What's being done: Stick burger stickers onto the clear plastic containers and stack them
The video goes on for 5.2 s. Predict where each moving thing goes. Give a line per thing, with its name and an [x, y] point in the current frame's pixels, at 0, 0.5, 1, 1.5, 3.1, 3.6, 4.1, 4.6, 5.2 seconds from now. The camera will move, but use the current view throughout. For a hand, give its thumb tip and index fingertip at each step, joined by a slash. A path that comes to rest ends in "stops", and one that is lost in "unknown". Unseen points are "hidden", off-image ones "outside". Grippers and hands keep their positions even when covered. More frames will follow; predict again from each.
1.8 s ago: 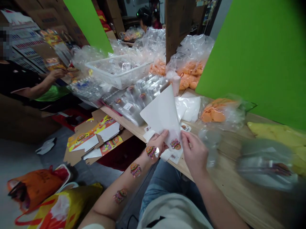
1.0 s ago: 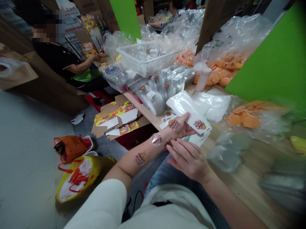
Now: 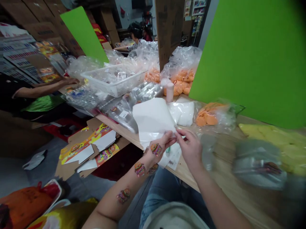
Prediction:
white sticker backing sheet: [153, 121] [149, 128] [154, 129] [150, 127] [164, 117] [179, 111] stops
burger sticker: [176, 140] [175, 139] [175, 139] [176, 138] [174, 111] [188, 104] [180, 107] [213, 150] [219, 165]
burger sticker: hidden hidden hidden hidden [161, 127] [171, 116] [171, 124] [172, 135] [190, 159]
burger sticker: [156, 149] [156, 150] [156, 150] [157, 152] [152, 132] [164, 120] [163, 129] [162, 144] [178, 172]
burger sticker: [140, 169] [140, 168] [140, 168] [141, 171] [148, 143] [151, 140] [153, 147] [156, 159] [171, 192]
burger sticker: [153, 169] [153, 168] [152, 167] hidden hidden hidden hidden hidden [193, 183]
burger sticker: hidden hidden hidden hidden [136, 143] [148, 128] [146, 138] [142, 158] [157, 184]
burger sticker: [123, 195] [125, 193] [125, 191] [124, 194] [136, 156] [137, 161] [138, 167] [140, 176] [154, 209]
left hand: [173, 132]/[175, 134] [170, 131]/[172, 133] [169, 132]/[171, 133] [169, 135]/[169, 137] [169, 131]/[168, 122] [175, 120]/[176, 114] unknown
right hand: [177, 134]/[175, 131] [174, 135]/[173, 132] [183, 130]/[181, 128] [180, 133]/[176, 134] [176, 110]/[175, 112] [188, 100]/[188, 100] [184, 104]/[183, 106] [220, 150]/[215, 147] [225, 172]/[220, 168]

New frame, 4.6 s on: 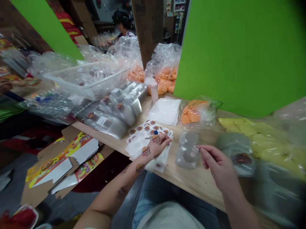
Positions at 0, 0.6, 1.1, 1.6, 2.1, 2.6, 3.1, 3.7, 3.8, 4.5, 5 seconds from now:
clear plastic container: [188, 149] [188, 149] [188, 149] [188, 149] [188, 149] [188, 149] [188, 149] [188, 149] [191, 156] [232, 150] [238, 151]
burger sticker: [195, 151] [202, 165] [202, 161] [203, 175] [191, 170] [189, 170] [189, 169] [191, 166] [197, 167] [242, 158] [247, 159]
burger sticker: [156, 139] [175, 163] [176, 170] [170, 178] [171, 176] [170, 174] [171, 174] [166, 166] [157, 163] [177, 158] [184, 161]
burger sticker: [146, 151] [162, 180] [163, 179] [160, 197] [160, 187] [159, 185] [159, 184] [158, 181] [149, 181] [163, 171] [167, 175]
burger sticker: [140, 168] [155, 204] [157, 198] [153, 220] [154, 206] [153, 203] [153, 203] [153, 202] [144, 206] [156, 192] [156, 194]
burger sticker: hidden [178, 188] [177, 196] [175, 204] hidden hidden hidden hidden [162, 183] [176, 178] hidden
burger sticker: [124, 170] [139, 199] [142, 195] [138, 213] [138, 204] [138, 201] [138, 201] [138, 200] [139, 198] [144, 188] [140, 188]
burger sticker: [121, 192] outside [140, 224] outside outside outside outside [135, 228] outside [139, 218] [135, 218]
left hand: [174, 141]/[173, 146] [200, 169]/[196, 162] [198, 181]/[193, 153] [196, 182]/[183, 157] [190, 183]/[186, 158] [189, 181]/[187, 158] [189, 181]/[187, 159] [184, 167]/[181, 154] [181, 160]/[178, 153] [197, 162]/[196, 157] [192, 168]/[196, 168]
right hand: [201, 150]/[197, 148] [207, 171]/[203, 167] [209, 169]/[204, 165] [207, 175]/[209, 162] [194, 167]/[194, 155] [192, 167]/[192, 153] [192, 167]/[191, 153] [190, 176]/[198, 155] [192, 176]/[206, 154] [248, 169]/[247, 152] [204, 169]/[200, 168]

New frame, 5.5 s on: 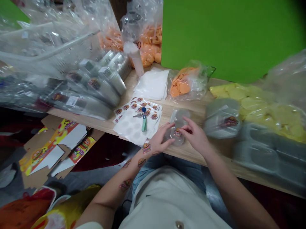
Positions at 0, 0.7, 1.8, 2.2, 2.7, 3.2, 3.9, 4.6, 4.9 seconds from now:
clear plastic container: [179, 127] [179, 127] [196, 123] [228, 117] [224, 117] stops
burger sticker: [177, 133] [176, 133] [198, 141] [238, 122] [232, 122] stops
burger sticker: hidden hidden hidden hidden hidden hidden [178, 128] [179, 129] [185, 127]
burger sticker: [147, 148] [153, 149] [163, 142] [157, 137] [152, 137] [151, 138] [149, 140] [154, 141] [139, 137]
burger sticker: [142, 162] [148, 164] [142, 157] [138, 153] [147, 154] [146, 154] [144, 153] [149, 154] [132, 155]
burger sticker: hidden hidden [156, 160] [151, 152] hidden hidden hidden hidden [146, 153]
burger sticker: [127, 163] [132, 163] hidden hidden [131, 155] [130, 155] [129, 155] [134, 154] [134, 154]
burger sticker: [126, 184] [130, 185] [126, 183] [123, 178] [130, 176] [129, 175] [128, 174] [132, 175] [118, 180]
left hand: [174, 141]/[175, 125] [176, 134]/[175, 122] [195, 138]/[191, 136] [181, 122]/[176, 129] [175, 121]/[171, 117] unknown
right hand: [179, 129]/[181, 117] [183, 129]/[191, 115] [195, 151]/[202, 132] [227, 136]/[232, 117] [176, 135]/[177, 118] [167, 136]/[163, 137] [181, 125]/[184, 112] [184, 129]/[194, 113] [180, 135]/[192, 113]

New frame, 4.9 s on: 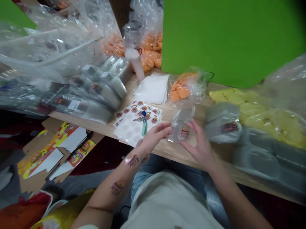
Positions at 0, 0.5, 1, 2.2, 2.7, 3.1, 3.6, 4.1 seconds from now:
clear plastic container: [182, 124] [225, 122] [223, 121] [223, 121] [223, 121] [223, 121] hidden hidden
clear plastic container: hidden [182, 124] [182, 124] [182, 124] [182, 124] [187, 124] [229, 122] [224, 121]
burger sticker: [184, 132] [238, 126] [231, 126] [231, 126] [231, 126] [231, 126] hidden hidden
burger sticker: [139, 142] [153, 140] [162, 149] [180, 132] [181, 131] [189, 134] [238, 129] hidden
burger sticker: [132, 160] [147, 157] [150, 164] [148, 155] [149, 156] [137, 157] [147, 157] hidden
burger sticker: [145, 158] hidden hidden hidden hidden [151, 160] hidden hidden
burger sticker: [117, 187] [129, 179] [128, 184] [132, 175] [132, 176] [121, 183] [132, 182] [133, 180]
left hand: [171, 129]/[172, 126] [187, 131]/[185, 125] [180, 142]/[182, 136] [177, 131]/[179, 123] [177, 131]/[178, 122] [184, 137]/[183, 136] [191, 130]/[193, 128] [190, 143]/[191, 125]
right hand: [180, 140]/[191, 119] [234, 135]/[238, 118] [166, 147]/[163, 148] [183, 130]/[186, 120] [179, 137]/[185, 119] [184, 146]/[193, 125] [229, 142]/[245, 117] [223, 131]/[223, 118]

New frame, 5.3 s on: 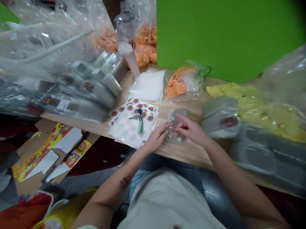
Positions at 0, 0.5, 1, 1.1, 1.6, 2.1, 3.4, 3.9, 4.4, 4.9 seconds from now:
clear plastic container: [177, 125] [177, 125] [177, 125] [177, 125] [186, 124] [225, 118] [221, 117] stops
burger sticker: [175, 133] [175, 134] [174, 133] [174, 133] [190, 138] [237, 122] [231, 121] stops
burger sticker: hidden hidden hidden hidden [149, 159] hidden [177, 132] [175, 132] [176, 132] [174, 135]
burger sticker: [126, 162] [127, 162] [127, 162] [128, 161] [131, 157] [134, 152] [125, 164] [127, 162] [132, 161] [130, 159]
burger sticker: [125, 182] [125, 183] [126, 183] [123, 181] [118, 188] [132, 176] [126, 185] [127, 182] [131, 181] [129, 178]
left hand: [169, 132]/[173, 125] [169, 132]/[174, 126] [175, 136]/[174, 125] [169, 130]/[168, 120] [189, 141]/[185, 141] [188, 126]/[187, 124] [173, 142]/[174, 125] [172, 140]/[174, 124] [174, 133]/[174, 122] [175, 140]/[176, 125]
right hand: [177, 129]/[175, 116] [177, 130]/[175, 117] [180, 133]/[187, 114] [174, 140]/[177, 120] [186, 149]/[193, 128] [226, 126]/[235, 108] [178, 128]/[180, 119] [177, 127]/[181, 120] [178, 128]/[181, 120] [179, 135]/[179, 126]

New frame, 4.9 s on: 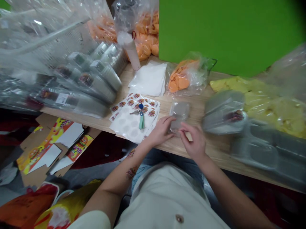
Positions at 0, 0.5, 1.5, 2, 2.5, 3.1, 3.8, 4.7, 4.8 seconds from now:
clear plastic container: [179, 118] [179, 118] [184, 116] [224, 112] stops
burger sticker: [176, 130] [176, 126] [187, 129] [211, 123] [235, 116] stops
burger sticker: [131, 153] [130, 154] [142, 146] [148, 142] [141, 150] [181, 125] [179, 125] stops
burger sticker: [131, 172] [130, 174] [122, 179] hidden hidden [127, 176] [132, 171] stops
left hand: [177, 136]/[178, 120] [175, 136]/[178, 119] [185, 131]/[179, 133] [197, 131]/[198, 132] [194, 126]/[194, 125] [173, 131]/[175, 117] [175, 131]/[177, 114] stops
right hand: [181, 131]/[181, 121] [180, 123]/[185, 113] [183, 141]/[190, 119] [210, 121]/[206, 105] [145, 145]/[145, 141] [187, 119]/[187, 109] [182, 123]/[181, 110] [179, 121]/[176, 110] [180, 121]/[176, 110]

